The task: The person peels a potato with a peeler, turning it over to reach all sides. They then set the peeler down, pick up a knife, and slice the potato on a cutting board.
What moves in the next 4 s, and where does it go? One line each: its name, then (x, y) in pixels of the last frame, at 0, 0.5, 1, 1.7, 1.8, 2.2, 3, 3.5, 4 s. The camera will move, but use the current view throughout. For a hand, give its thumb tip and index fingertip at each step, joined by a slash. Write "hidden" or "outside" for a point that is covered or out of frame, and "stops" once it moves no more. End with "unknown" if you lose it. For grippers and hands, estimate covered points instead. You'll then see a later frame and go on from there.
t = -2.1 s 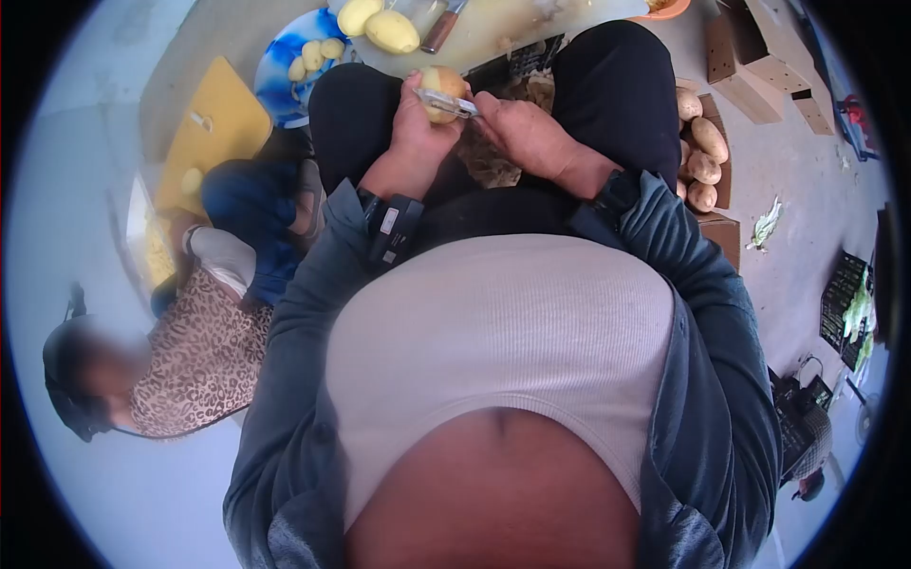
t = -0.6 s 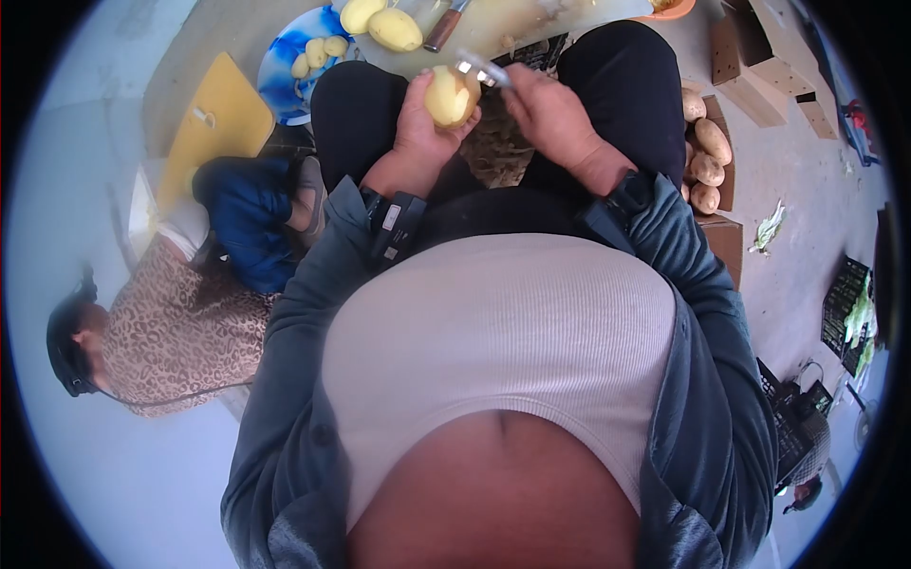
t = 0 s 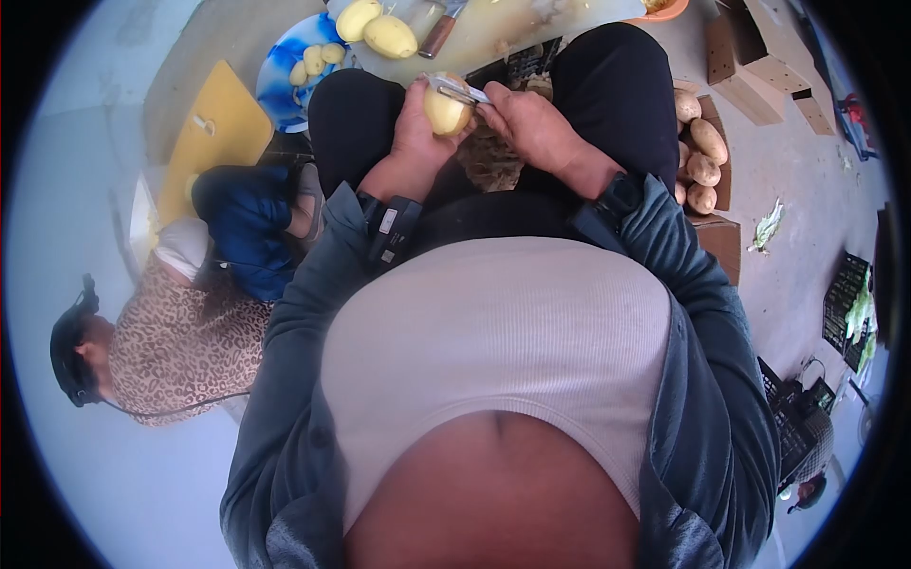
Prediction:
silver vegetable peeler: (467, 94) (479, 89) (491, 80) (491, 82) (491, 82) (507, 55) (496, 71) (490, 77) (485, 84)
left hand: (416, 77)/(448, 77) (413, 77)/(447, 78) (427, 72)/(462, 80) (427, 76)/(464, 82) (433, 77)/(473, 86) (413, 73)/(456, 74) (410, 75)/(452, 73) (411, 73)/(451, 75) (428, 79)/(468, 88)
right hand: (482, 110)/(497, 106) (486, 113)/(497, 107) (496, 95)/(510, 95) (497, 103)/(509, 102) (501, 98)/(514, 98) (509, 80)/(517, 72) (507, 97)/(512, 90) (498, 96)/(506, 97) (496, 98)/(502, 109)

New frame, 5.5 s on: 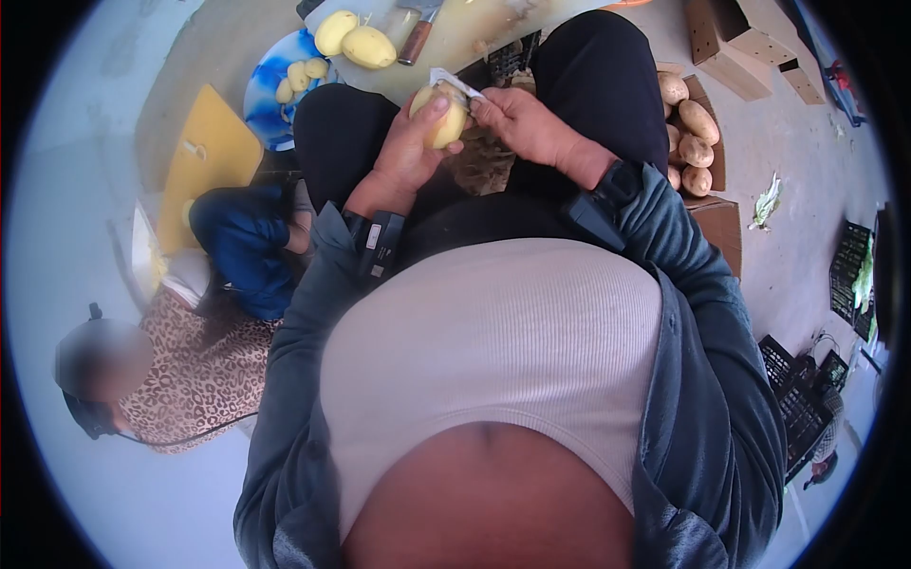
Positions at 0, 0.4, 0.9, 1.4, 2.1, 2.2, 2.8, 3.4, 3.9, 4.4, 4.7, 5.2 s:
potato: (441, 118) (445, 114) (442, 116) (440, 118) (437, 114) (436, 113) (436, 118) (429, 118) (419, 114) (418, 110) (422, 104) (432, 115)
silver vegetable peeler: (465, 90) (469, 86) (463, 93) (457, 94) (444, 116) (443, 113) (450, 104) (440, 111) (434, 132) (462, 67) (462, 70) (454, 78)
left hand: (438, 98)/(450, 90) (439, 92)/(456, 87) (412, 93)/(434, 92) (414, 89)/(438, 90) (410, 90)/(435, 94) (408, 90)/(436, 93) (408, 85)/(438, 85) (405, 87)/(427, 90) (394, 90)/(426, 87) (392, 87)/(423, 84) (391, 82)/(427, 77) (404, 82)/(443, 84)
right hand: (473, 106)/(477, 121) (476, 100)/(483, 112) (469, 106)/(480, 112) (463, 109)/(478, 112) (453, 130)/(463, 137) (453, 126)/(462, 132) (460, 118)/(472, 119) (448, 125)/(462, 123) (447, 145)/(450, 136) (468, 87)/(469, 109) stops

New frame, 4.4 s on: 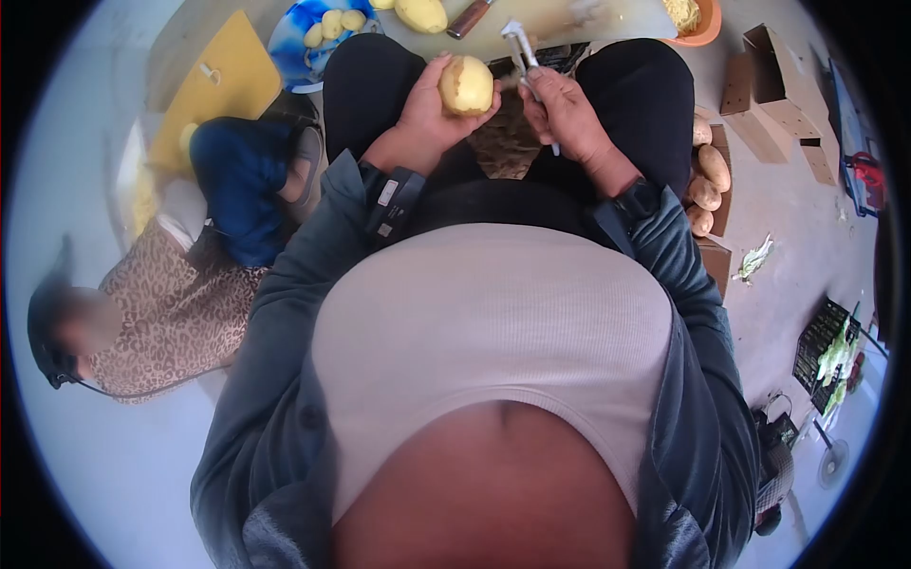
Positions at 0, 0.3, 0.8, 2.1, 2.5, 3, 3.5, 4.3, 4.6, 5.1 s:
potato: (465, 85) (474, 81) (481, 94) (475, 94) (474, 90) (470, 93) (467, 83) (481, 80) (478, 75) (487, 84)
silver vegetable peeler: (527, 57) (525, 60) (515, 65) (489, 97) (520, 67) (495, 83) (479, 106) (519, 63) (533, 59) (514, 77)
left hand: (446, 56)/(477, 62) (450, 50)/(486, 57) (464, 54)/(499, 68) (465, 56)/(487, 65) (458, 54)/(485, 64) (450, 57)/(477, 64) (445, 56)/(474, 63) (466, 55)/(483, 55) (473, 56)/(484, 47) (502, 84)/(489, 52)
right hand: (527, 77)/(521, 99) (530, 82)/(523, 93) (525, 80)/(522, 94) (500, 109)/(499, 115) (523, 88)/(529, 98) (503, 101)/(517, 103) (489, 124)/(497, 119) (501, 101)/(523, 81) (527, 78)/(540, 72) (526, 99)/(538, 98)

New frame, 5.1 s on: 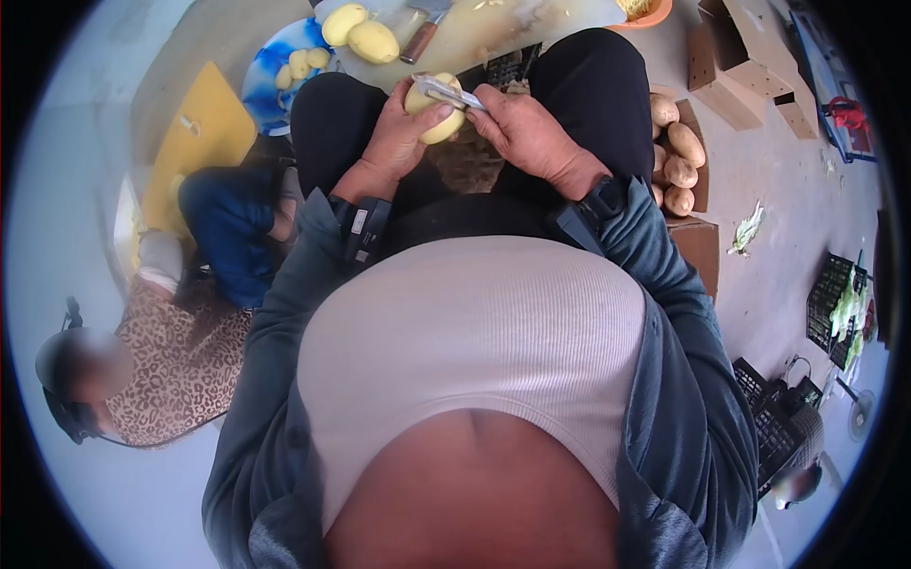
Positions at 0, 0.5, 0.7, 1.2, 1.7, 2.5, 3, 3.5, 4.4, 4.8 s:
silver vegetable peeler: (458, 97) (480, 81) (480, 80) (479, 82) (463, 94) (488, 68) (457, 94) (477, 76) (497, 69) (485, 82)
left hand: (447, 106)/(435, 77) (437, 99)/(448, 78) (430, 92)/(445, 73) (437, 97)/(447, 74) (449, 98)/(443, 79) (390, 73)/(438, 75) (428, 91)/(438, 71) (431, 95)/(444, 73) (439, 98)/(450, 74) (446, 102)/(449, 76)
right hand: (472, 116)/(485, 112) (482, 103)/(487, 100) (485, 101)/(487, 100) (483, 94)/(486, 111) (471, 111)/(482, 118) (490, 86)/(489, 106) (472, 112)/(486, 110) (486, 96)/(500, 94) (484, 94)/(491, 88) (470, 110)/(481, 102)

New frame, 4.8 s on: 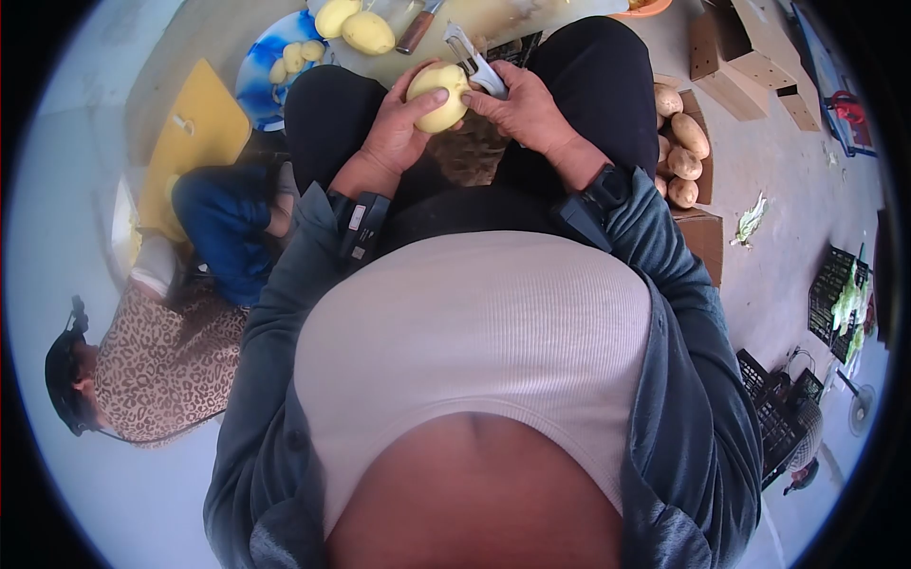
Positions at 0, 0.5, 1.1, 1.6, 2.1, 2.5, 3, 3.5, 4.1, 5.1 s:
silver vegetable peeler: (481, 68) (470, 76) (475, 72) (456, 77) (478, 56) (482, 50) (452, 83) (478, 53) (469, 64) (479, 62)
left hand: (440, 90)/(443, 63) (436, 85)/(434, 62) (450, 95)/(441, 64) (458, 108)/(443, 75) (452, 96)/(436, 67) (434, 80)/(448, 71) (454, 101)/(447, 72) (462, 112)/(442, 69) (451, 95)/(439, 68) (447, 92)/(439, 65)
right hand: (465, 98)/(477, 90) (464, 109)/(460, 95) (478, 89)/(485, 93) (469, 97)/(487, 94) (481, 79)/(490, 82) (491, 71)/(491, 63) (475, 98)/(483, 91) (490, 76)/(505, 78) (486, 84)/(486, 73) (480, 80)/(484, 95)

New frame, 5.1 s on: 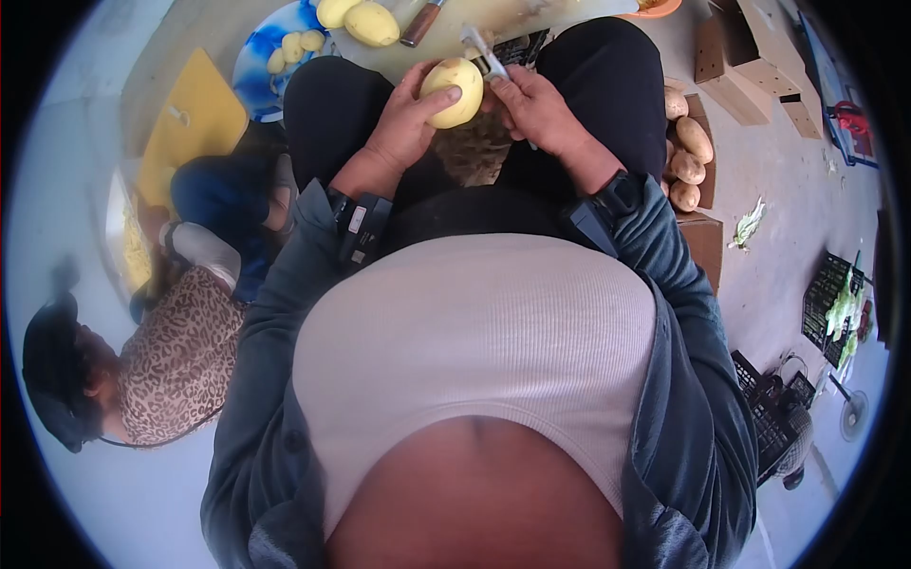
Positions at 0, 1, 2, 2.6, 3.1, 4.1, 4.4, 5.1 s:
silver vegetable peeler: (492, 63) (472, 79) (478, 75) (472, 77) (466, 85) (485, 75) (486, 66) (490, 60)
left hand: (459, 93)/(451, 63) (473, 120)/(459, 75) (471, 117)/(451, 75) (469, 112)/(449, 73) (470, 113)/(444, 70) (437, 77)/(458, 75) (458, 91)/(457, 69) (474, 109)/(448, 65)
right hand: (493, 82)/(495, 96) (490, 100)/(501, 95) (495, 100)/(509, 97) (487, 96)/(503, 95) (480, 104)/(494, 101) (481, 92)/(484, 107) (488, 90)/(494, 95) (498, 83)/(513, 84)

